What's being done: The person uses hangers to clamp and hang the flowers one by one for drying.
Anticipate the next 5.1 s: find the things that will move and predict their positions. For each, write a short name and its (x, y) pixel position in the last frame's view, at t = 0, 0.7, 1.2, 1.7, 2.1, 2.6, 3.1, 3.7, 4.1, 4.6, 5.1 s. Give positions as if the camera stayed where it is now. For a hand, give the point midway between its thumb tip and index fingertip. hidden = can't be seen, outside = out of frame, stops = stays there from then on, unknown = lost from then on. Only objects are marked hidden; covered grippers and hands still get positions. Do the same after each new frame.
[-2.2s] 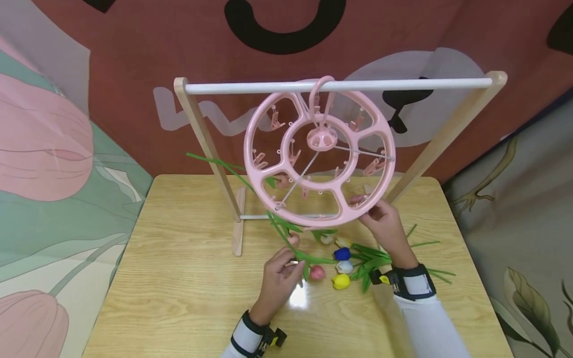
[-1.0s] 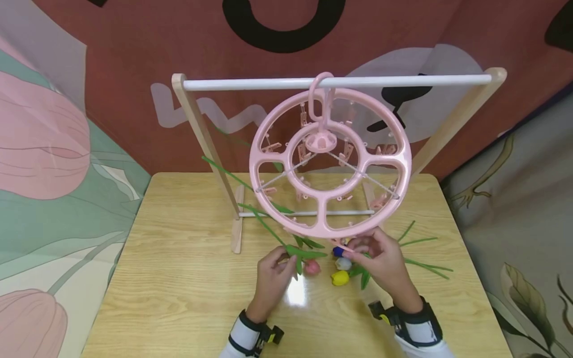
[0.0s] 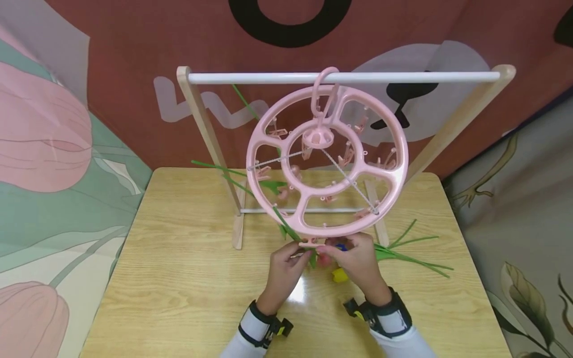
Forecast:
pink tulip: (296, 237) (297, 234) (291, 234) (281, 234) (271, 228) (267, 222) (269, 221) (271, 221) (273, 220) (279, 220) (279, 220)
left hand: (316, 248) (314, 248) (308, 247) (292, 240) (282, 233) (276, 227) (276, 224) (276, 224) (276, 226) (293, 245) (314, 253)
right hand: (323, 240) (391, 221) (393, 189) (380, 217) (362, 225) (356, 224) (398, 229) (414, 236) (405, 251) (404, 256) (410, 257)

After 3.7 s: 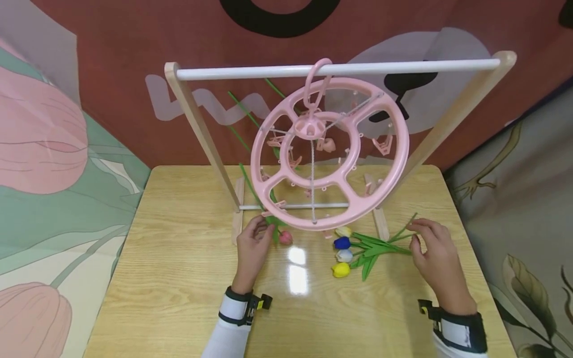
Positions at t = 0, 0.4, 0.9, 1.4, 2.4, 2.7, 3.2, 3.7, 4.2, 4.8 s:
pale yellow tulip: (371, 240) (371, 240) (371, 240) (371, 240) (361, 235) (360, 236) (356, 238) (337, 247) (311, 242) (294, 236)
left hand: (275, 221) (275, 223) (292, 242) (313, 250) (343, 233) (337, 237) (332, 242) (329, 243) (315, 241) (309, 240)
right hand: (414, 232) (406, 246) (405, 251) (411, 252) (388, 234) (383, 235) (394, 239) (458, 228) (351, 231) (325, 226)

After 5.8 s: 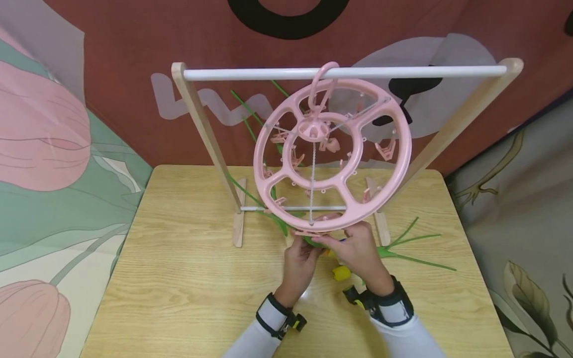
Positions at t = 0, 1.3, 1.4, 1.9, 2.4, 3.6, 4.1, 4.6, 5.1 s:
pale yellow tulip: (306, 239) (301, 235) (301, 235) (307, 238) (320, 237) stops
blue tulip: (371, 249) (371, 249) (371, 249) (371, 249) (371, 249) (383, 250) stops
left hand: (323, 239) (312, 234) (311, 234) (312, 236) (308, 248) (365, 256) (366, 249) (357, 249) (348, 246)
right hand: (317, 230) (344, 237) (355, 237) (409, 242) (421, 259) (422, 255) (418, 243) (407, 238) (464, 243)

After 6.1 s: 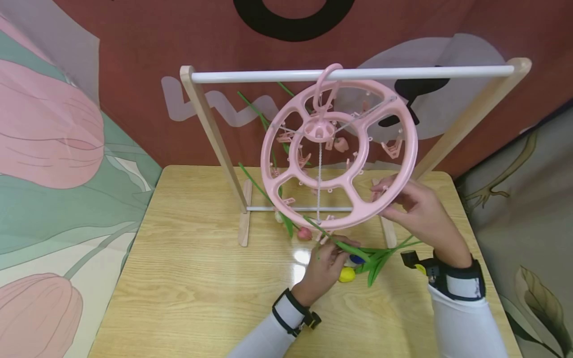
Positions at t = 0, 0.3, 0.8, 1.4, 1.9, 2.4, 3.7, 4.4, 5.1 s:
pink round clip hanger: (331, 151) (327, 151) (318, 152) (317, 153) (317, 153) (323, 151) (321, 158) (318, 153) (324, 152)
blue tulip: (339, 243) (336, 241) (325, 240) (322, 238) (321, 238) (311, 235) (278, 225) (265, 219) (269, 217)
left hand: (356, 248) (353, 249) (341, 240) (337, 235) (336, 234) (334, 235) (296, 227) (281, 220) (284, 216)
right hand: (377, 201) (367, 211) (346, 225) (330, 233) (329, 230) (395, 198) (338, 221) (328, 214) (419, 222)

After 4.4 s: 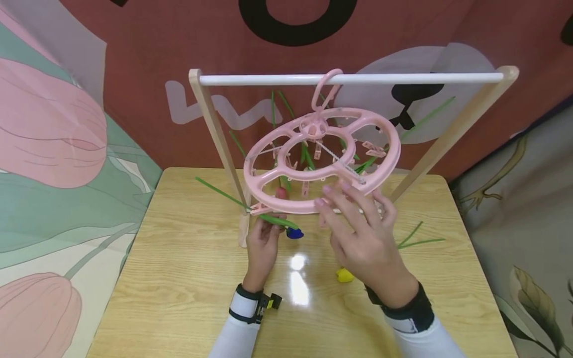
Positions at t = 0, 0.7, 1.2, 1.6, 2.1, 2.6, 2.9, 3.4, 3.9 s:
blue tulip: (267, 218) (271, 216) (275, 221) (282, 221) stops
bright yellow tulip: (346, 275) (346, 275) (346, 275) (346, 275) (346, 275) (369, 257) (368, 252) (355, 244) (350, 247)
left hand: (281, 220) (284, 217) (284, 224) (298, 252) (338, 266) (359, 260) (358, 255) (337, 247) (340, 246)
right hand: (328, 211) (415, 220) (410, 239) (408, 242) (405, 245) (400, 246) (391, 243) (370, 242) (371, 264)

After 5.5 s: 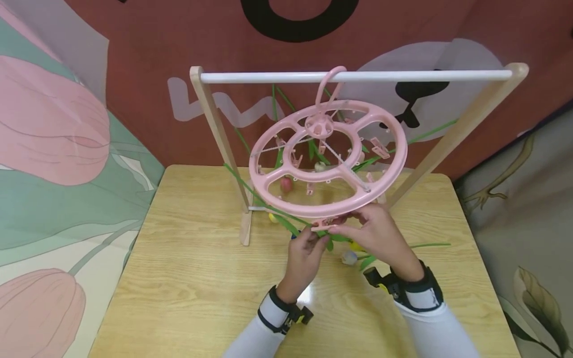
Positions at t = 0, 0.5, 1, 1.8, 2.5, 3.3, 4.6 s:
bright yellow tulip: (329, 236) (324, 231) (318, 228) (294, 221) (280, 210) (277, 204) (286, 216)
left hand: (332, 233) (331, 229) (325, 227) (296, 217) (282, 206) (281, 205) (295, 257)
right hand: (332, 216) (332, 218) (408, 181) (365, 197) (350, 206) (366, 243) (422, 249)

